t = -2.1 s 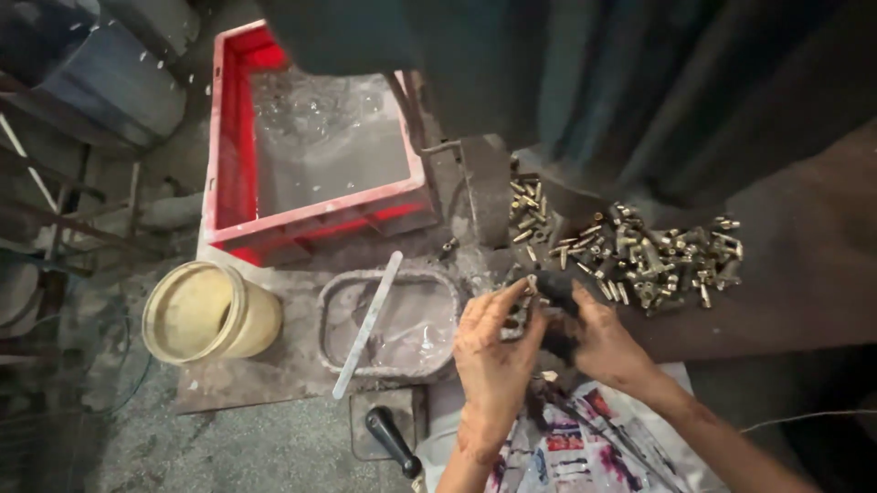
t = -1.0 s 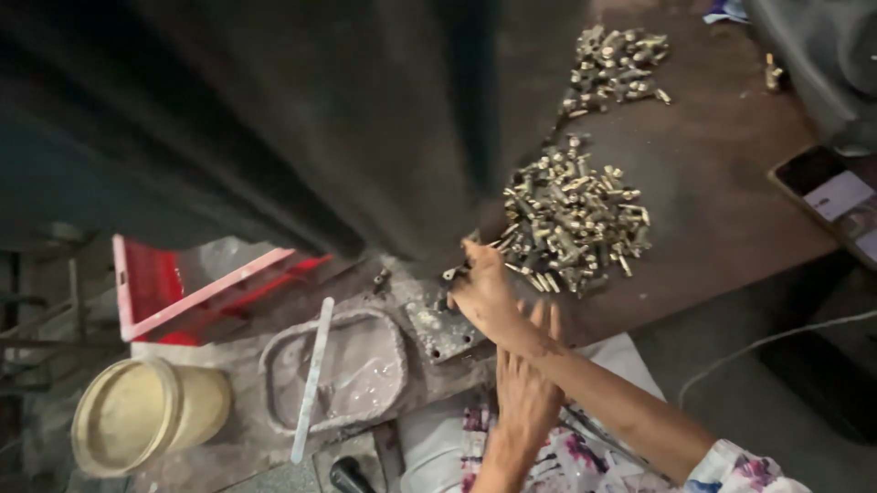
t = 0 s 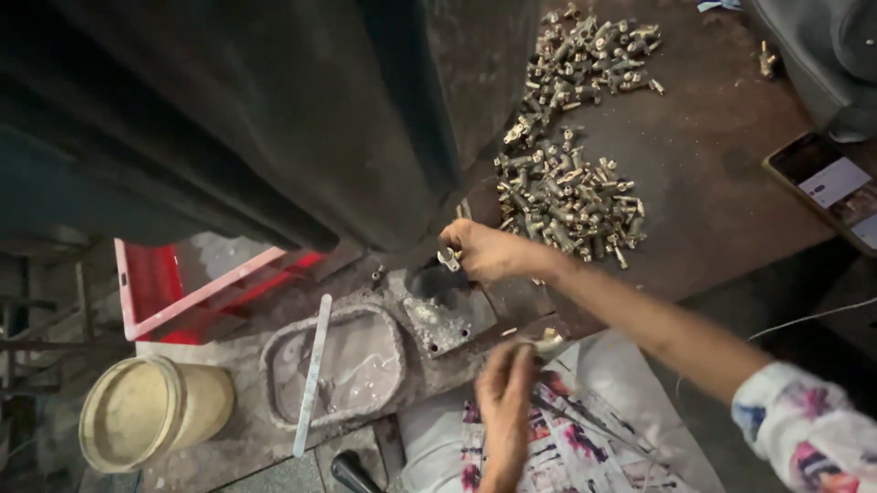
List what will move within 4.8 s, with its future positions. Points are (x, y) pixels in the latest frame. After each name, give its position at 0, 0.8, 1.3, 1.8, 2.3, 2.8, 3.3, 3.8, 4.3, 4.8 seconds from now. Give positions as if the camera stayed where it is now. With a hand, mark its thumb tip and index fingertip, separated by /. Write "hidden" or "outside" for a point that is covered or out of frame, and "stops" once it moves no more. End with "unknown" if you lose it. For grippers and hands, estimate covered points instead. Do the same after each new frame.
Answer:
black rag: (433, 281) (444, 281) (434, 258) (434, 256) (428, 256) (428, 265) (425, 256) (423, 255) (427, 258) (451, 283)
brass valve body: (449, 257) (456, 259) (457, 257) (457, 257) (450, 257) (450, 261) (449, 260) (447, 259) (456, 260) (471, 278)
brass valve body: (545, 342) (451, 326) stops
small brass pin: hidden hidden hidden (376, 367) (432, 358) (425, 343) (419, 327) (413, 355) hidden hidden
left hand: (530, 355)/(534, 345) (515, 299)/(513, 280) (358, 381)/(354, 369) (368, 383)/(369, 370) (438, 373)/(428, 365) (414, 338)/(405, 330) (427, 340)/(416, 322) (423, 369)/(409, 346) (413, 352)/(387, 325) (415, 342)/(413, 303)
right hand: (446, 279)/(448, 280) (465, 280)/(438, 262) (428, 261)/(427, 259) (423, 254)/(429, 254) (421, 260)/(425, 252) (423, 275)/(422, 277) (430, 268)/(424, 263) (424, 264)/(427, 264) (427, 269)/(435, 275) (465, 289)/(450, 275)

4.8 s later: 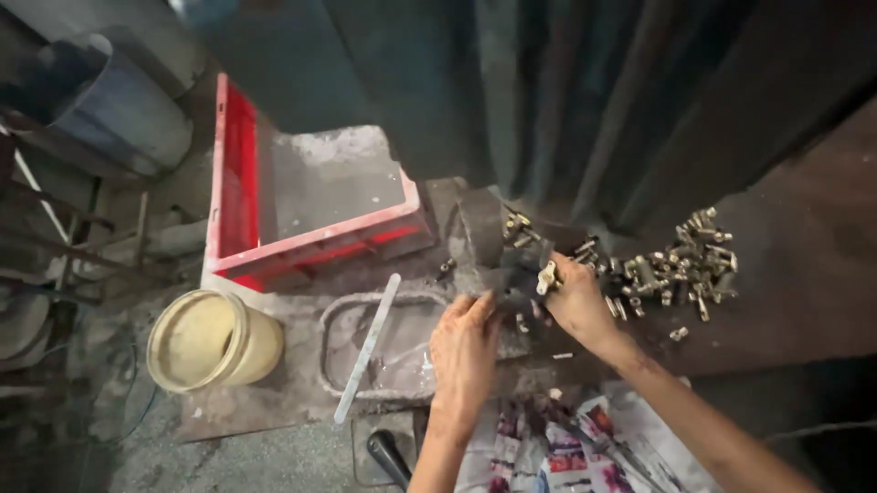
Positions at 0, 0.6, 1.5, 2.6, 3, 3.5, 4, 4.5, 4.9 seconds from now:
black rag: (526, 278) (531, 313) (542, 290) (573, 267) (565, 264) (571, 282) (563, 282) stops
brass valve body: (522, 323) (512, 311) hidden (542, 257) (535, 254) (565, 246) (553, 249) (546, 255) (543, 261)
small brass pin: hidden hidden hidden hidden hidden hidden (423, 348) (438, 341) (503, 350)
left hand: (491, 326)/(498, 288) (418, 319)/(404, 285) (650, 345)/(656, 317) (532, 337)/(527, 301) (600, 315)/(597, 307) (525, 392)/(526, 373) (419, 355)/(418, 343) (434, 344)/(433, 335) (499, 365)/(495, 352)
right hand: (540, 288)/(526, 270) (570, 343)/(534, 325) (566, 312)/(564, 272) (581, 281)/(549, 262) (575, 273)/(556, 242) (577, 306)/(546, 270) (577, 308)/(568, 275) (583, 307)/(582, 280) (569, 309)/(543, 296)

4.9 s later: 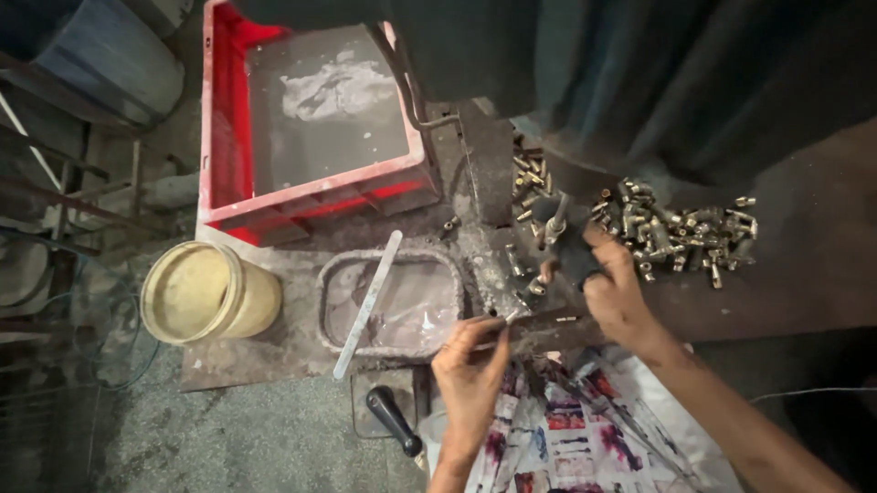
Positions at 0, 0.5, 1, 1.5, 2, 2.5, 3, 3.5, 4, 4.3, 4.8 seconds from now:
black rag: (571, 249) (561, 249) (580, 253) (575, 250) (579, 253) (601, 362) (563, 288) (581, 265) (582, 251) (575, 238) (564, 236)
brass valve body: (555, 226) (542, 223) (552, 234) (549, 228) (554, 215) (568, 354) hidden hidden hidden hidden hidden
brass valve body: (536, 286) (536, 286) (536, 286) (536, 286) (536, 286) (536, 286) (548, 258) (560, 230) (551, 225) (542, 219) (539, 213)
small brass pin: (510, 318) (516, 289) (522, 260) (501, 296) hidden hidden hidden hidden hidden hidden hidden
left hand: (506, 332)/(502, 319) (495, 301)/(487, 292) (543, 260)/(528, 253) (513, 311)/(493, 285) (567, 264)/(572, 231) (544, 348)/(547, 335) (552, 289)/(539, 253) (558, 277)/(558, 250) (696, 236)/(682, 211) (618, 318)/(612, 300) (722, 313)/(751, 290)
right hand: (580, 276)/(554, 263) (582, 279)/(582, 250) (593, 270)/(566, 257) (594, 266)/(573, 234) (595, 268)/(581, 232) (628, 357)/(583, 317) (573, 305)/(542, 257) (603, 287)/(603, 260) (605, 266)/(590, 216) (602, 266)/(583, 216) (585, 267)/(579, 214)

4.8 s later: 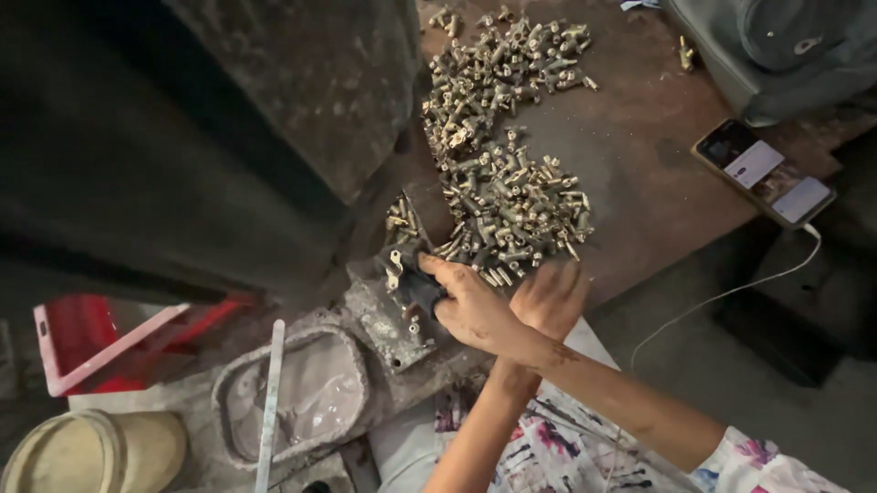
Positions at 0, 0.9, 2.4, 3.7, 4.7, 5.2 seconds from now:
black rag: (418, 283) (428, 293) (440, 294) (448, 292) (450, 328) (447, 314)
brass valve body: (395, 268) (404, 279) (412, 276) (417, 282) (425, 328) hidden
left hand: (571, 299)/(581, 271) (348, 410)/(342, 391) (383, 321)/(375, 321) (340, 373)/(306, 382) (384, 373)/(369, 349) (376, 329)/(363, 307)
right hand: (445, 305)/(425, 259) (443, 314)/(409, 305) (461, 309)/(433, 293) (448, 296)/(423, 290) (482, 332)/(444, 301) (470, 318)/(461, 289)

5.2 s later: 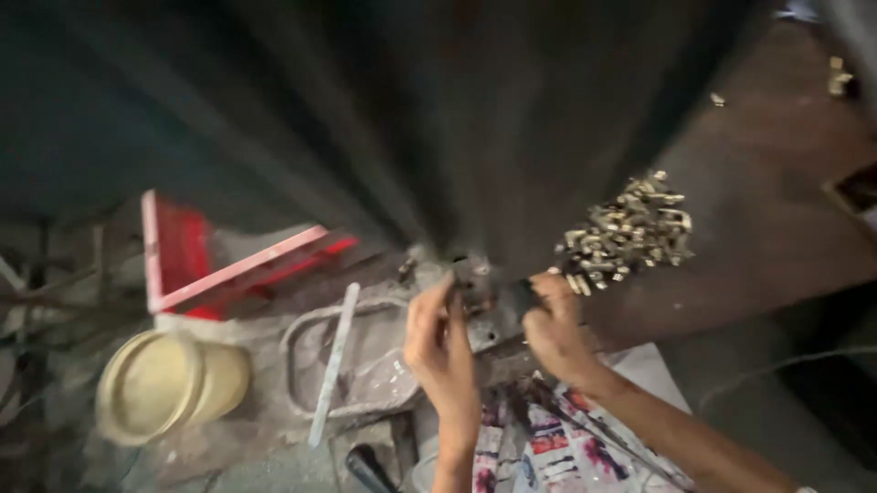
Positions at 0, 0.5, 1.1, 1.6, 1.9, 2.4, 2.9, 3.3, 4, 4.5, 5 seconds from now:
black rag: (517, 304) (513, 291) (520, 261) (520, 258) (518, 259) (517, 260) (518, 251) (523, 258) (505, 283) (506, 277) (503, 272)
brass valve body: hidden (486, 275) (488, 269) (488, 256) (486, 255) (485, 254) (493, 248) (489, 250) (481, 264) (483, 260) (484, 255)
brass valve body: hidden hidden (516, 345) (482, 313) stops
small brass pin: hidden hidden hidden hidden hidden hidden hidden hidden hidden (445, 364) (450, 339)
left hand: (459, 302)/(452, 278) (621, 279)/(612, 249) (511, 367)/(517, 342) (474, 339)/(465, 305) (589, 298)/(577, 280) (583, 300)/(577, 281) (590, 299)/(579, 283) (596, 324)/(597, 309) (401, 373)/(401, 364) (443, 384)/(435, 367) (462, 349)/(453, 340)
right hand: (539, 313)/(536, 282) (554, 270)/(565, 241) (518, 261)/(501, 241) (527, 265)/(499, 245) (521, 274)/(493, 257) (541, 267)/(513, 235) (524, 271)/(497, 251) (531, 276)/(492, 260) (519, 312)/(484, 280) (518, 306)/(485, 274) (521, 291)/(486, 261)

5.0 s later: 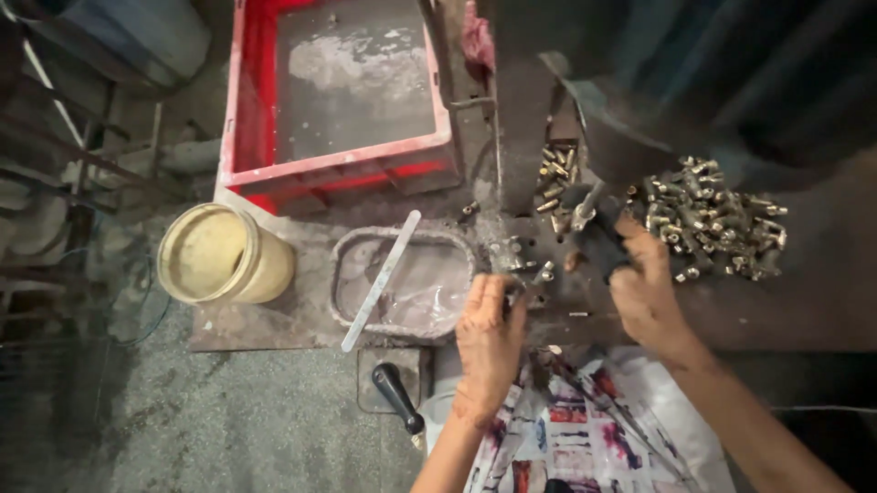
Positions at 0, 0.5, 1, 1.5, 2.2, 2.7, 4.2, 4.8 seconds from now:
black rag: (596, 236) (601, 242) (603, 242) (583, 285) (590, 270) (578, 279) (606, 237) (607, 244)
brass valve body: (584, 212) (585, 216) (581, 218) (561, 262) hidden hidden hidden hidden
brass valve body: (545, 273) (545, 273) (545, 273) (557, 257) (575, 234) hidden (569, 218) (591, 219)
small brass pin: (518, 289) (539, 246) hidden hidden hidden hidden hidden hidden
left hand: (527, 302)/(521, 291) (540, 268)/(531, 250) (536, 275)/(514, 230) (529, 271)/(525, 245) (581, 269)/(568, 231) (626, 334)/(641, 315) (628, 298)/(634, 282) (445, 306)/(449, 291)
right hand: (608, 260)/(580, 220) (602, 262)/(583, 245) (613, 263)/(603, 242) (606, 296)/(588, 262) (598, 297)/(573, 247) (594, 295)/(595, 266) (627, 246)/(609, 215) (619, 279)/(617, 237)

